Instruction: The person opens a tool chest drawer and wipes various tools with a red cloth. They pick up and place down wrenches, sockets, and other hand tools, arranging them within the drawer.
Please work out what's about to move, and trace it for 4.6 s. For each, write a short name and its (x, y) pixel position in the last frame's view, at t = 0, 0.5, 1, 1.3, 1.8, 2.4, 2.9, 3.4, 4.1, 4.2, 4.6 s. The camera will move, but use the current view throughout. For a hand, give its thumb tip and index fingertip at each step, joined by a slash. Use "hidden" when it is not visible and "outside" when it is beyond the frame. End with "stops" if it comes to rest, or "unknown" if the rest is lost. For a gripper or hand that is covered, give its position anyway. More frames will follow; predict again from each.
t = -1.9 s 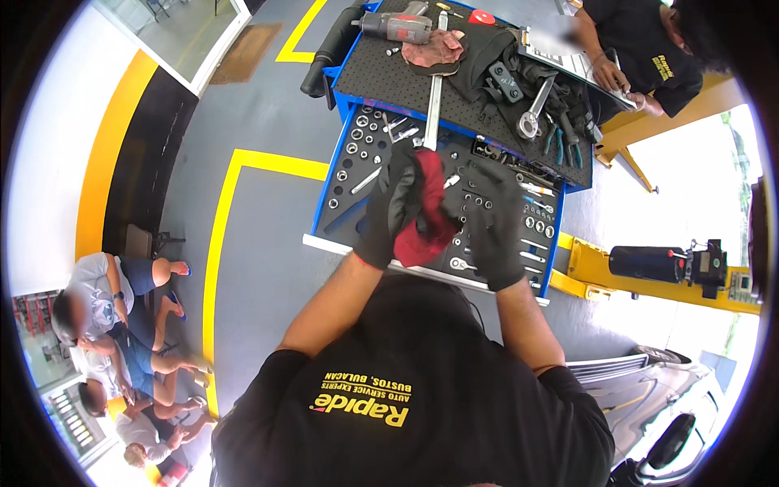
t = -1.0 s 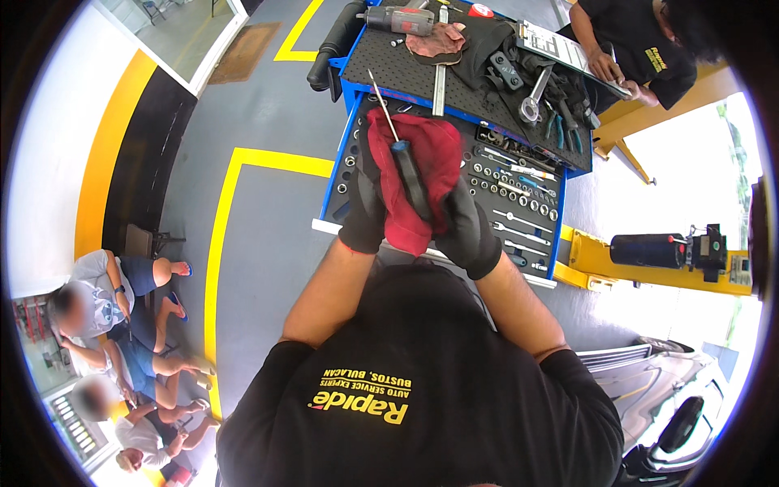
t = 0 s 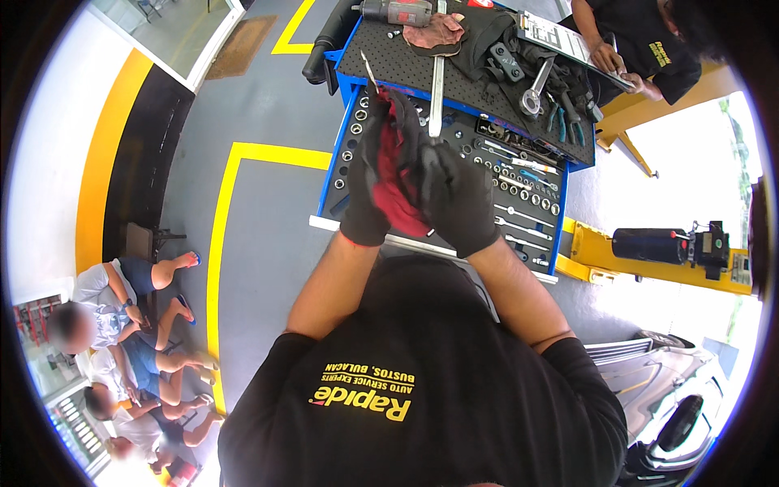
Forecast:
red cloth: (393, 177) (403, 181) (408, 152) (433, 118) (397, 132) (338, 157) (375, 202) (350, 103) (409, 148) (411, 158) (381, 225)
screwdriver with black and blue handle: (387, 122) (388, 121) (387, 143) (394, 118) (389, 153) (400, 220) (564, 251) (527, 266) (512, 309) (512, 298) (480, 234)
blue drawer of sockets and wrenches: (446, 183) (446, 183) (446, 183) (446, 183) (446, 183) (446, 183) (453, 183) (478, 146) (472, 123) stops
blue drawer of hammers and screwdrivers: hidden hidden hidden hidden hidden hidden hidden (453, 171) (451, 157) (454, 154) (441, 181)
left hand: (386, 138)/(396, 109) (386, 144)/(399, 116) (397, 142)/(397, 115) (410, 136)/(410, 127) (344, 135)/(373, 108) (326, 145)/(339, 143) (367, 200)/(356, 203) (333, 86)/(349, 104) (398, 130)/(409, 132) (402, 141)/(409, 142) (372, 204)/(377, 204)
right hand: (415, 160)/(422, 139) (421, 160)/(418, 142) (459, 158)/(462, 132) (421, 178)/(430, 146) (424, 182)/(412, 171) (418, 251)/(409, 228) (544, 264)/(542, 253) (515, 276)/(518, 267) (506, 315)/(505, 311) (506, 303)/(504, 298) (475, 242)/(484, 232)

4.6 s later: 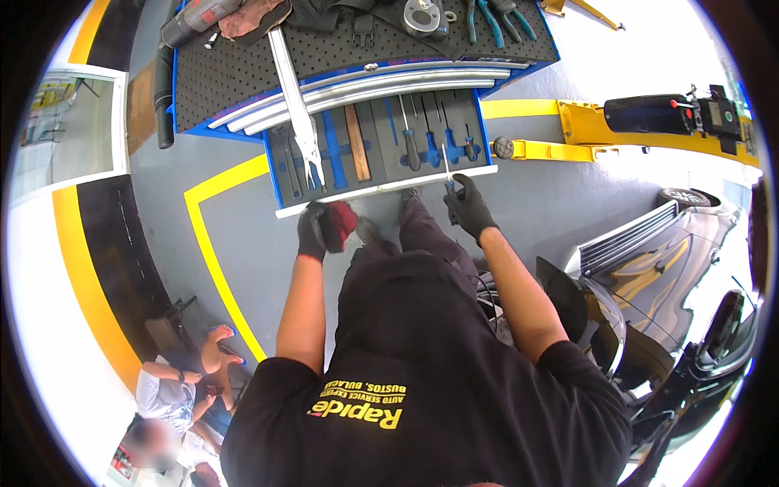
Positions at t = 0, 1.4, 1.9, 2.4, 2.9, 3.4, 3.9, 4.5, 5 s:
red cloth: (340, 223) (320, 295) (316, 297) (321, 299) (325, 300) (329, 302) (330, 303) (325, 296) (303, 261)
blue drawer of hammers and screwdrivers: (377, 146) (381, 168) stops
left hand: (320, 207)/(325, 204) (311, 274)/(302, 251) (312, 273)/(304, 258) (319, 277)/(306, 251) (321, 280)/(305, 253) (325, 283)/(306, 252) (324, 279)/(302, 252) (316, 292)/(310, 271) (271, 239)/(289, 230)
right hand: (447, 197)/(453, 179) (459, 192)/(462, 184) (454, 188)/(459, 182) (453, 186)/(463, 185) (443, 199)/(450, 180) (438, 185)/(441, 175) (439, 195)/(446, 188) (434, 200)/(442, 195) (418, 33)/(444, 2)

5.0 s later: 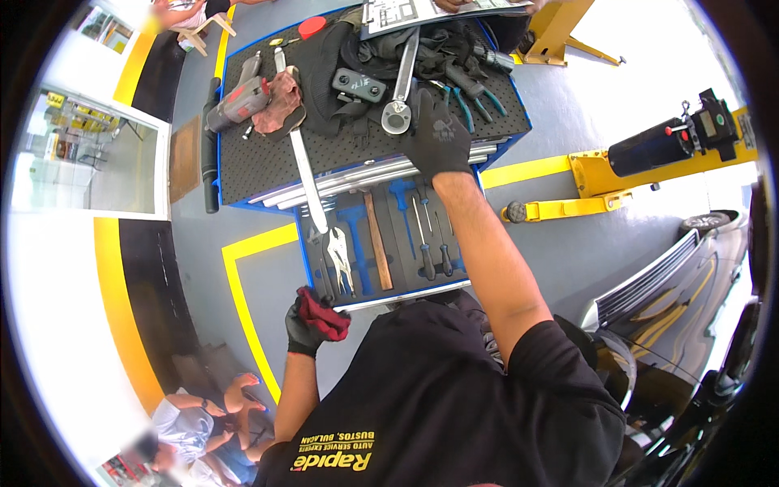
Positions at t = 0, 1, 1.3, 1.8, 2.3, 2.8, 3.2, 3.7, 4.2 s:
red cloth: (323, 315) (417, 259) (374, 254) (369, 299) (373, 311) (373, 310) (367, 290) (340, 265) (355, 297)
long screwdriver with black and blue handle: (415, 103) (419, 273) (411, 302) (441, 235) (416, 223) (411, 221) (400, 217) stops
left hand: (297, 296)/(312, 289) (397, 259)/(409, 252) (350, 244)/(369, 237) (361, 292)/(357, 293) (366, 311)/(359, 306) (366, 312)/(360, 307) (345, 284)/(360, 274) (316, 262)/(322, 244) (350, 308)/(347, 297)
right hand: (406, 127)/(425, 95) (421, 305)/(417, 292) (418, 324)/(417, 303) (440, 239)/(447, 228) (408, 205)/(412, 189) (412, 210)/(423, 181) (374, 278)/(371, 263) (371, 258)/(362, 239) (449, 86)/(454, 65)

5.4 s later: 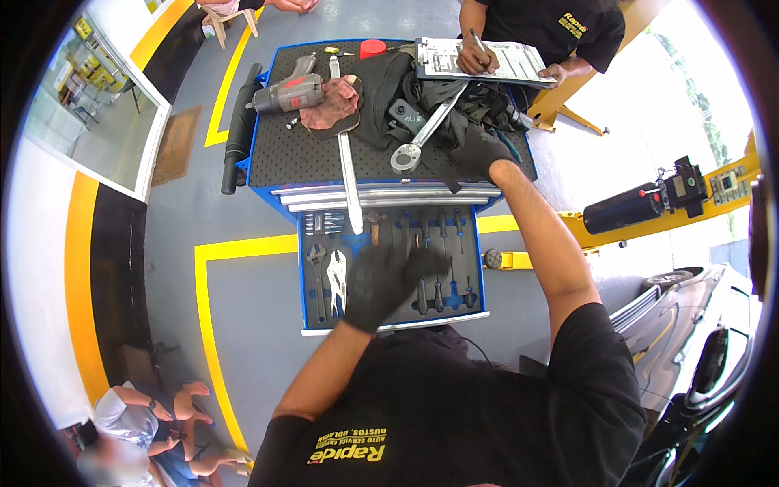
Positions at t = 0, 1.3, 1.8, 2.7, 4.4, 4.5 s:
red cloth: hidden (389, 122) (402, 149) (332, 337) (378, 308) (382, 309)
black rubber mallet: (469, 136) (478, 105) (521, 85) (359, 262) stops
large chrome ratchet wrench: (430, 125) (417, 81) (420, 105) (382, 117) stops
black strap harness with gray device: (409, 118) (411, 149) stops
left hand: (419, 266)/(402, 243) (385, 95)/(377, 89) (388, 132)/(373, 128) (323, 323)/(320, 327) (378, 311)/(381, 285) (384, 307)/(388, 279)
right hand: (452, 154)/(470, 132) (510, 119)/(500, 115) (567, 115)/(558, 109) (364, 300)/(372, 273) (481, 307)/(481, 298) (481, 301)/(481, 291)

